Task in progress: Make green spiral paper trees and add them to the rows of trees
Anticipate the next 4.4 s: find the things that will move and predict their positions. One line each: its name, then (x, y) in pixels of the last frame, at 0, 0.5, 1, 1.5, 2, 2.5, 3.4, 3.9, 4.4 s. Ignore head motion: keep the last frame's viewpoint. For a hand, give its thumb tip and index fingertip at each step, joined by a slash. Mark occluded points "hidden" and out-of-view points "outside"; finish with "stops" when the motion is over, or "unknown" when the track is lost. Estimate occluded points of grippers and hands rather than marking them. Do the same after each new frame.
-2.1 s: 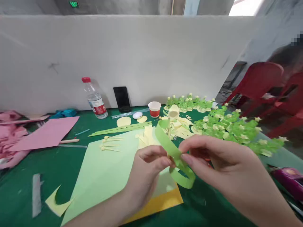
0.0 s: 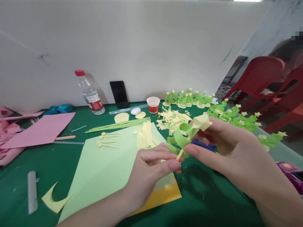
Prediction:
green spiral paper tree with yellow star: (186, 136) (187, 138) (190, 139) (169, 126) (175, 129) (182, 121) (174, 126) (175, 125) (170, 130)
left hand: (183, 161)/(184, 167) (184, 161)/(183, 166) (190, 167)/(188, 171) (172, 149)/(174, 159) (178, 152)/(176, 152) (174, 145)/(172, 140) (171, 147)/(172, 153) (171, 147)/(169, 151) (173, 146)/(179, 157)
right hand: (182, 145)/(189, 143) (184, 148)/(190, 129) (186, 146)/(191, 127) (196, 135)/(199, 124) (175, 148)/(175, 152) (179, 134)/(183, 142) (176, 131)/(178, 139) (175, 132)/(178, 139) (168, 144)/(178, 150)

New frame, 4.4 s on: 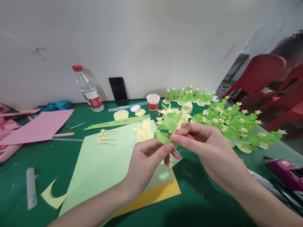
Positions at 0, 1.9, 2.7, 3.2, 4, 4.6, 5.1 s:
green spiral paper tree with yellow star: (170, 126) (159, 142) stops
blue hot glue gun: hidden (212, 143) (209, 153) (203, 151) stops
left hand: (174, 142)/(179, 154) (161, 151)/(166, 162) (162, 152)/(165, 162) (163, 155)/(165, 161) (163, 153)/(166, 161) stops
right hand: (168, 140)/(179, 147) (211, 152)/(215, 148) (195, 163)/(205, 164) (190, 164)/(201, 166) (193, 164)/(204, 166) (193, 166)/(204, 167) (191, 162)/(207, 167)

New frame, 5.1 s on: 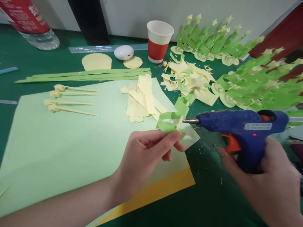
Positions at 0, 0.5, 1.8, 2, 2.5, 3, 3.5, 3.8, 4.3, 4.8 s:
blue hot glue gun: (242, 131) (237, 124) hidden hidden hidden hidden hidden hidden hidden hidden
left hand: (179, 135)/(190, 155) (176, 131)/(184, 151) unknown
right hand: (219, 148)/(252, 160) (223, 135)/(235, 142) unknown

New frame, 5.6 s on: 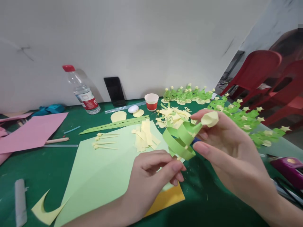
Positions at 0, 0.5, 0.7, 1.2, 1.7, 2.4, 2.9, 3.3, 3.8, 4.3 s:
green spiral paper tree with yellow star: (184, 137) (184, 138) (181, 136) (177, 144) (176, 143) (175, 140) (179, 136) (187, 131) (187, 135) (185, 134)
left hand: (183, 162)/(192, 178) (182, 156)/(187, 170) (180, 152)/(185, 170) (174, 150)/(176, 179) (175, 150)/(172, 171) (172, 151)/(172, 162) (172, 149)/(170, 153) (162, 145)/(167, 151) (168, 146)/(170, 160) (155, 139)/(168, 150)
right hand: (188, 143)/(195, 122) (191, 130)/(195, 131) (189, 131)/(194, 136) (184, 139)/(188, 144) (183, 134)/(189, 143) (185, 137)/(189, 145) (189, 132)/(197, 140) (198, 125)/(201, 131) (198, 127)/(200, 133) (199, 121)/(210, 141)

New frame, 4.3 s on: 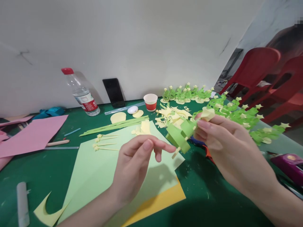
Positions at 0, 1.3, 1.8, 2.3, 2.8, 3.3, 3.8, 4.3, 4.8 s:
green spiral paper tree with yellow star: (183, 133) (179, 126) (172, 128) (174, 127) stops
left hand: (152, 139)/(166, 149) (151, 133)/(147, 149) (155, 136)/(156, 139) (157, 138)/(155, 136) (159, 141)/(157, 146) (154, 136)/(145, 152) (154, 133)/(157, 139) (162, 148)/(158, 154) (161, 147)/(154, 164)
right hand: (195, 120)/(207, 139) (188, 114)/(199, 127) (176, 120)/(183, 126) (179, 118)/(187, 125) (182, 116)/(189, 123) (182, 115)/(189, 123) (181, 116)/(188, 123) (181, 116)/(188, 122) (180, 117)/(186, 123)

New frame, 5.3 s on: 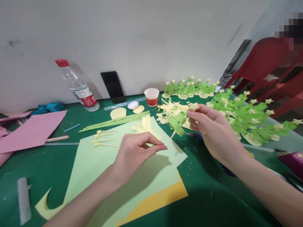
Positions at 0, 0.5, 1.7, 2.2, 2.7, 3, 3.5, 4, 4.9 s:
green spiral paper tree with yellow star: (179, 122) (179, 123) (188, 113) (216, 103) (200, 118) (197, 124) (199, 121) stops
left hand: (164, 146)/(163, 152) (162, 140)/(166, 149) (180, 137)/(182, 145) (145, 126)/(144, 133) (174, 129)/(174, 126) (178, 124)/(179, 131) (170, 130)/(179, 140) (155, 113)/(160, 123) (149, 109)/(154, 121)
right hand: (185, 112)/(193, 119) (185, 111)/(192, 118) (199, 101)/(208, 111) (232, 87)/(242, 97) (208, 101)/(213, 112) (205, 104)/(205, 112) unknown

